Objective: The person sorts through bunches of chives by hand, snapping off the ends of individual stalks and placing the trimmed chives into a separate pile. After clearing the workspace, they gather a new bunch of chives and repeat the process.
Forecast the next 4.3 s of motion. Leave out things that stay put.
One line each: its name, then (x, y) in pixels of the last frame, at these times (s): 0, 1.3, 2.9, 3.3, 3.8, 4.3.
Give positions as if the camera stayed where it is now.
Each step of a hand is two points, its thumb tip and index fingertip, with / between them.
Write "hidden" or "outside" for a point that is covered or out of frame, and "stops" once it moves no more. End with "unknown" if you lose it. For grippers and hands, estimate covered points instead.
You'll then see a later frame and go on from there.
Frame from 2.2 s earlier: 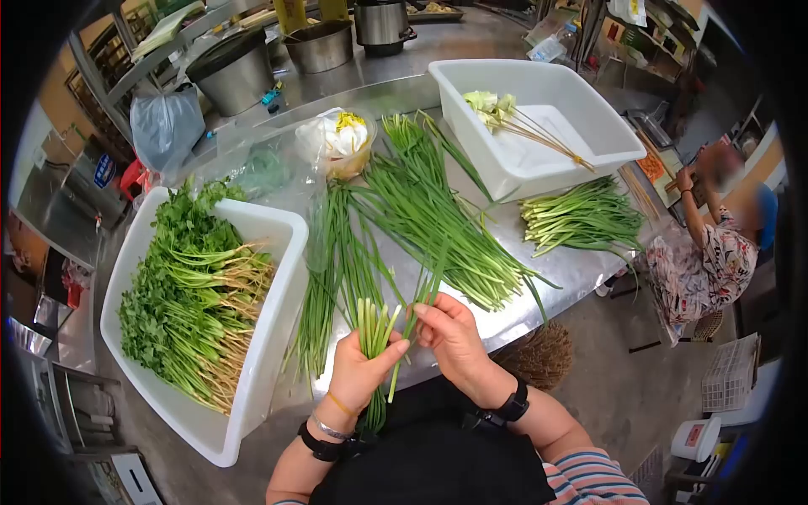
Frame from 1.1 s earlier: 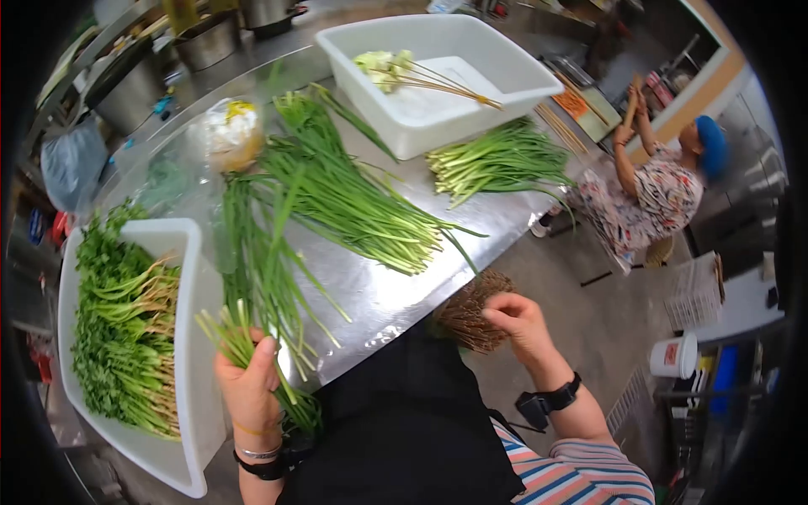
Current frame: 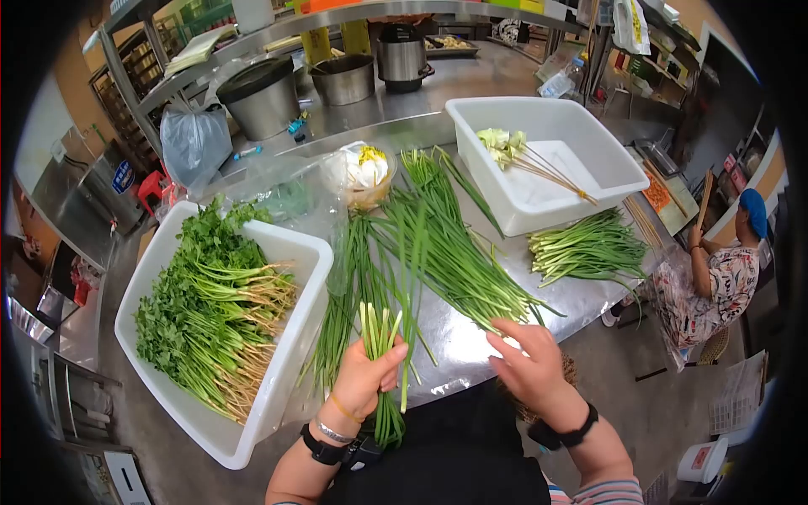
bunch of green chives: (381, 360) (369, 373) hidden (367, 371) (361, 368) hidden
left hand: (404, 349)/(401, 347) (396, 366)/(394, 361) (362, 376)/(366, 347) (375, 364)/(383, 371) (372, 360)/(380, 365) unknown
right hand: (499, 359)/(489, 335) (403, 347)/(401, 313) (568, 423)/(563, 413) (525, 341)/(526, 326) (477, 335)/(479, 330) (493, 327)/(497, 318)

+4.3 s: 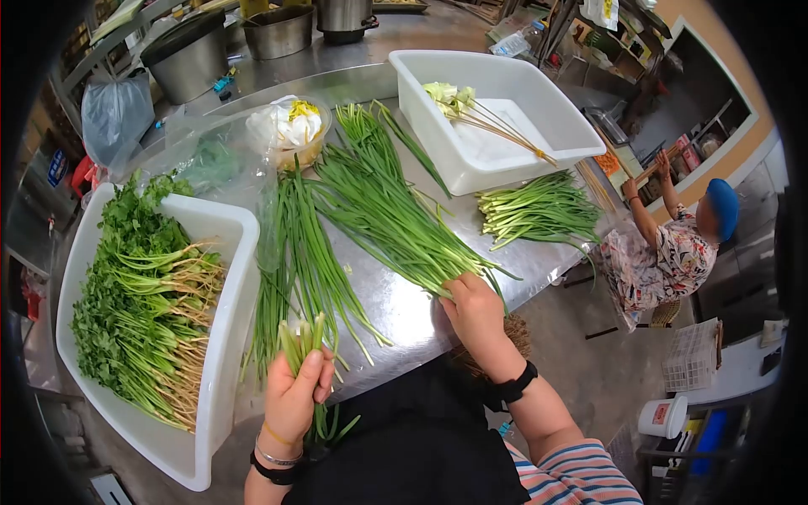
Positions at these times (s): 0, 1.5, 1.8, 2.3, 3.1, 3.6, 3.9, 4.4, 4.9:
bunch of green chives: hidden (290, 359) (331, 367) (332, 367) (347, 373) (346, 371) (215, 358) (242, 352) (299, 357)
right hand: (448, 297)/(451, 287) (396, 385)/(387, 377) (372, 334)/(374, 323) (363, 330)/(352, 308) (355, 337)/(353, 328) (345, 343)/(323, 302) (358, 392)/(335, 368) (477, 348)/(464, 354) (452, 334)/(452, 326)

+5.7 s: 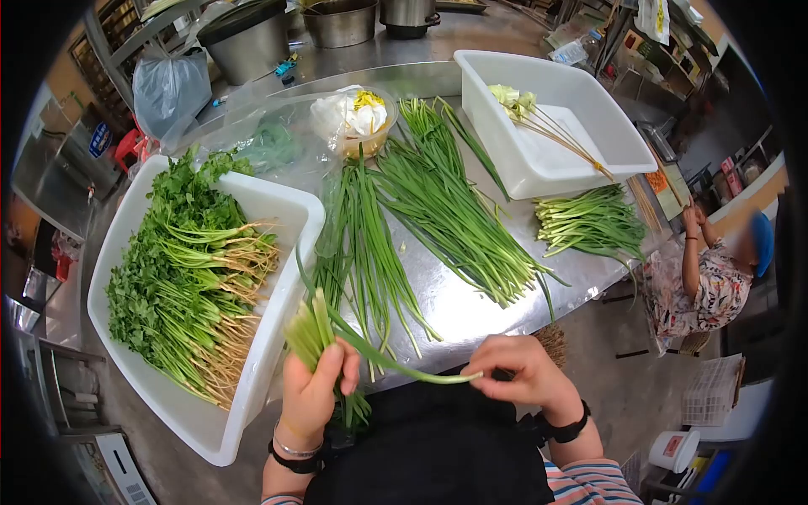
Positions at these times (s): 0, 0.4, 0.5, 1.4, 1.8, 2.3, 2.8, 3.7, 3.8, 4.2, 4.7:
bunch of green chives: (322, 353) (390, 359) (392, 360) (342, 352) (336, 346) (376, 330) (409, 349) (318, 341) (320, 339) (319, 341) (350, 343)
single chive stalk: (372, 353) (411, 391) (404, 388) hidden hidden hidden hidden hidden hidden hidden hidden
single chive stalk: hidden hidden hidden (405, 281) (426, 245) (393, 356) hidden hidden hidden hidden hidden
left hand: (330, 341)/(345, 351) (402, 343)/(419, 345) (406, 345)/(424, 346) (351, 341)/(364, 347) (345, 335)/(359, 341) (395, 320)/(409, 314) (427, 340)/(439, 343) (219, 260)/(230, 247) (211, 256)/(223, 246) (204, 256)/(211, 247) (202, 281)/(192, 263)
right hand: (480, 382)/(471, 373) (437, 337)/(434, 333) (433, 331)/(431, 329) (435, 337)/(448, 329) (458, 322)/(455, 317) (446, 361)/(447, 353) (451, 309)/(442, 300) (425, 343)/(406, 345) (435, 343)/(415, 345) (496, 299)/(480, 303) (493, 389)/(484, 374)

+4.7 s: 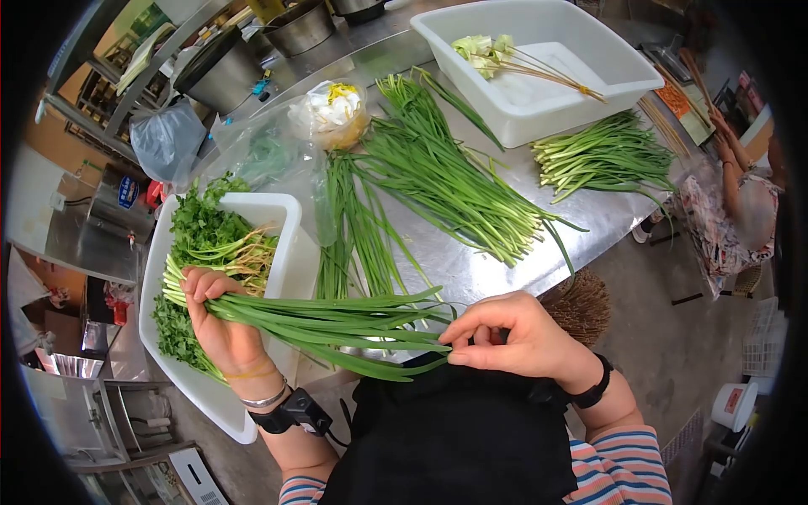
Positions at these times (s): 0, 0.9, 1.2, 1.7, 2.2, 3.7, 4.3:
bunch of green chives: (297, 319) (280, 328) (286, 331) (285, 334) (277, 341) (287, 346) (298, 338)
single chive stalk: (407, 250) (407, 250) (407, 250) (407, 250) (407, 250) (396, 247) (529, 248)
left hand: (192, 287)/(184, 275) (166, 300)/(162, 302) (169, 302)/(164, 303) (166, 304)/(164, 306) (162, 308)/(157, 313) (277, 334)/(302, 337) (300, 324)/(314, 321)
right hand: (458, 360)/(451, 343) (490, 342)/(485, 325) (446, 328)/(443, 304) (438, 320)/(438, 313) (471, 313)/(471, 319) (434, 294)/(441, 277) (551, 273)/(553, 261)

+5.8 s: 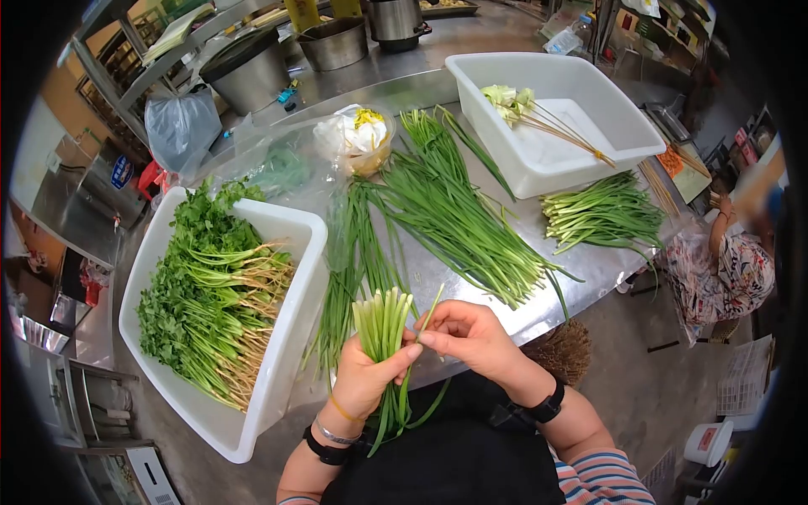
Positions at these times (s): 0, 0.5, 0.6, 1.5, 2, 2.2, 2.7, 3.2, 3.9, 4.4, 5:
bunch of green chives: (386, 353) (388, 355) (389, 355) (392, 366) (383, 361) (385, 365) (397, 373) (385, 353) (397, 362) (723, 247) (601, 215)
single chive stalk: (415, 338) (420, 340) (421, 340) (425, 356) (417, 348) (419, 354) (430, 363) (417, 343) hidden hidden hidden
left hand: (414, 348)/(410, 336) (418, 349)/(412, 339) (418, 352)/(412, 340) (423, 364)/(422, 346) (414, 359)/(412, 345) (414, 364)/(413, 348) (424, 373)/(424, 354) (409, 354)/(407, 342) (435, 369)/(435, 354) (421, 381)/(429, 376) (399, 357)/(399, 355)
right hand: (428, 335)/(422, 330) (432, 338)/(428, 335) (436, 337)/(432, 332) (457, 330)/(454, 324) (460, 322)/(447, 307) (452, 329)/(447, 306) (463, 331)/(464, 324) (448, 318)/(432, 301) (395, 348)/(376, 354) (752, 181)/(744, 191) (569, 220)/(561, 199)

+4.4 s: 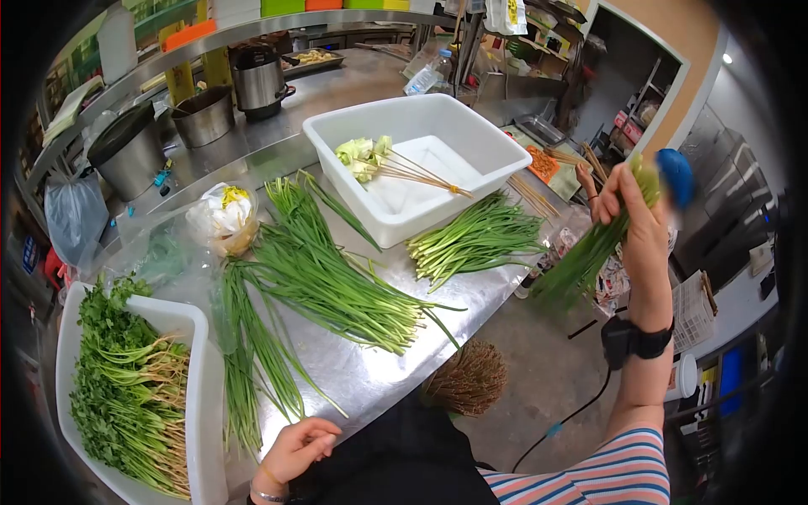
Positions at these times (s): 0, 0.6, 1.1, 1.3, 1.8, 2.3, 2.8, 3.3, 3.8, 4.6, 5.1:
bunch of green chives: (606, 234) (474, 240) stops
single chive stalk: hidden hidden hidden hidden hidden (345, 286) (270, 348) (272, 383) (264, 352) (259, 357) (258, 361)
left hand: (331, 440)/(337, 434) (306, 423)/(305, 421) (308, 424)/(307, 423) (309, 425)/(308, 424) (309, 426)/(306, 425) (305, 426)/(300, 424) (309, 401)/(312, 392) (300, 403)/(310, 394) (288, 409)/(296, 403) (284, 414)/(293, 407) (281, 411)/(289, 405)
right hand: (617, 171)/(610, 184) (436, 257)/(424, 240) (428, 277)/(428, 236) (436, 275)/(439, 229) (392, 325)/(395, 315) (367, 324)/(366, 316) (323, 416)/(324, 402) (334, 429)/(329, 415) (386, 340)/(390, 326) (386, 331)/(393, 316) (350, 393)/(349, 381)

